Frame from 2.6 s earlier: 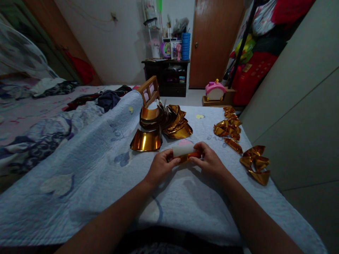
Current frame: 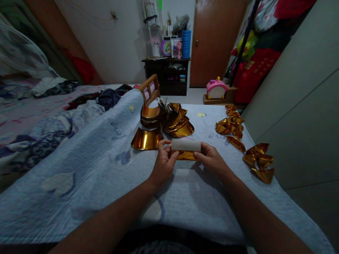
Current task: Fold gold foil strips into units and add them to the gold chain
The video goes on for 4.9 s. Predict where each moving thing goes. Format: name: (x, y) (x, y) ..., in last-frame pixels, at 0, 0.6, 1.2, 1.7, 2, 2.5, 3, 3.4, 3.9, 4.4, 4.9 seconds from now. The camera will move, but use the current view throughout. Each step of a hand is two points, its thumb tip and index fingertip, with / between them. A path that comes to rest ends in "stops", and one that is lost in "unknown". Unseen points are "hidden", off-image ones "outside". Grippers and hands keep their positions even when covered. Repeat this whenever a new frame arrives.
gold foil sheet with white backing: (186, 150) (187, 151) (187, 151) (187, 152) (188, 153) (188, 155) (188, 155) (190, 155) (187, 156) (184, 156) (183, 157)
left hand: (179, 152)/(172, 144) (182, 156)/(185, 154) (183, 157)/(183, 154) (181, 155)/(184, 154) (180, 155)/(185, 153) (179, 156)/(180, 150) (179, 155)/(181, 153) (185, 161)/(188, 162) (186, 163)/(188, 164) (180, 158)/(183, 159) (179, 158)/(182, 157)
right hand: (193, 155)/(188, 146) (194, 156)/(189, 148) (193, 154)/(189, 148) (194, 152)/(196, 157) (196, 153)/(197, 157) (197, 155)/(198, 157) (197, 155)/(198, 157) (199, 154)/(200, 149) (190, 157)/(187, 161) (187, 156)/(187, 158) (186, 157)/(187, 155)

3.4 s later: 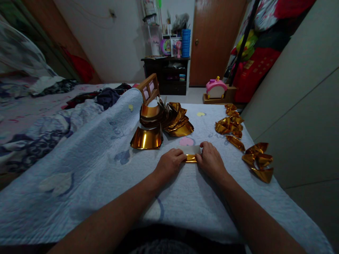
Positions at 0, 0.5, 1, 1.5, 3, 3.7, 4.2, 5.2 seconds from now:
gold foil sheet with white backing: (190, 155) (186, 155) (183, 156) (183, 156) (186, 157) (191, 154) (193, 159) (192, 156)
left hand: (184, 161)/(187, 161) (185, 163)/(188, 163) (179, 157)/(183, 158) (179, 158)/(182, 157) (181, 159)/(186, 159) (184, 156)/(186, 155) (187, 156)/(184, 153) (186, 155)/(184, 149)
right hand: (199, 154)/(199, 148) (189, 156)/(186, 160) (187, 156)/(187, 158) (186, 157)/(187, 154) (195, 162)/(192, 160) (195, 151)/(196, 152) (200, 143)/(198, 150) (199, 146)/(200, 150)

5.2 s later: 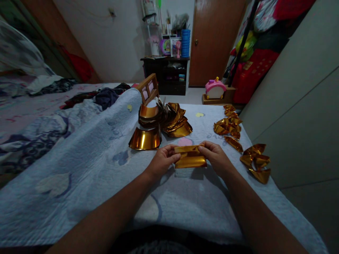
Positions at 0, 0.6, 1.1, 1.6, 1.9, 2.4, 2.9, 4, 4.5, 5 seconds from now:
gold foil sheet with white backing: (190, 157) (190, 157) (189, 156) (184, 147) (177, 151) (176, 148) (179, 155) (183, 155) (180, 153) (182, 159)
left hand: (184, 156)/(183, 150) (183, 156)/(181, 151) (182, 153)/(180, 153) (183, 150)/(184, 151) (181, 148)/(183, 148) (180, 147)/(180, 146) (181, 147)/(180, 144) (182, 152)/(178, 146) (179, 151)/(178, 145) (177, 156)/(180, 152)
right hand: (197, 147)/(198, 151) (195, 150)/(197, 152) (197, 150)/(198, 150) (194, 152)/(188, 153) (182, 163)/(179, 163) (182, 164)/(173, 157) (186, 169)/(178, 147) (195, 159)/(189, 149) (181, 164)/(181, 165) (184, 168)/(182, 171)

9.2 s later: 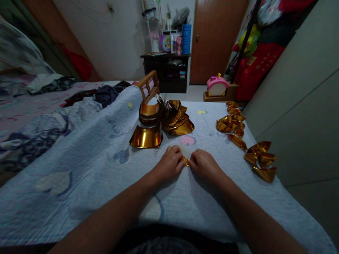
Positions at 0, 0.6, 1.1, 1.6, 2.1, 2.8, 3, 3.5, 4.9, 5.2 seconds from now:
left hand: (185, 162)/(183, 165) (184, 163)/(185, 164) (185, 164)/(186, 164) stops
right hand: (190, 159)/(192, 164) (190, 159)/(191, 163) (190, 160)/(191, 162) (187, 161)/(190, 161) (188, 161)/(191, 157) (198, 162)/(192, 153) (200, 158)/(195, 155) (190, 164)/(189, 164) (191, 159)/(188, 161) (193, 157)/(190, 160)

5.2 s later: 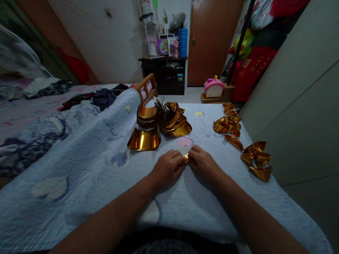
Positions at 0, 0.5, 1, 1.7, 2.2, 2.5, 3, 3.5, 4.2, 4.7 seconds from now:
left hand: (185, 165)/(186, 164) (183, 166)/(184, 168) (178, 168)/(182, 168) (180, 167)/(183, 168) (181, 166)/(183, 169) (180, 168)/(182, 169) (177, 165)/(180, 167) stops
right hand: (190, 158)/(188, 162) (191, 164)/(186, 166) (188, 164)/(186, 164) (184, 165)/(186, 164) (185, 166)/(186, 164) (185, 165)/(186, 164) (185, 163)/(186, 165) (187, 163)/(186, 165) (191, 162)/(186, 164) (182, 164)/(186, 165)

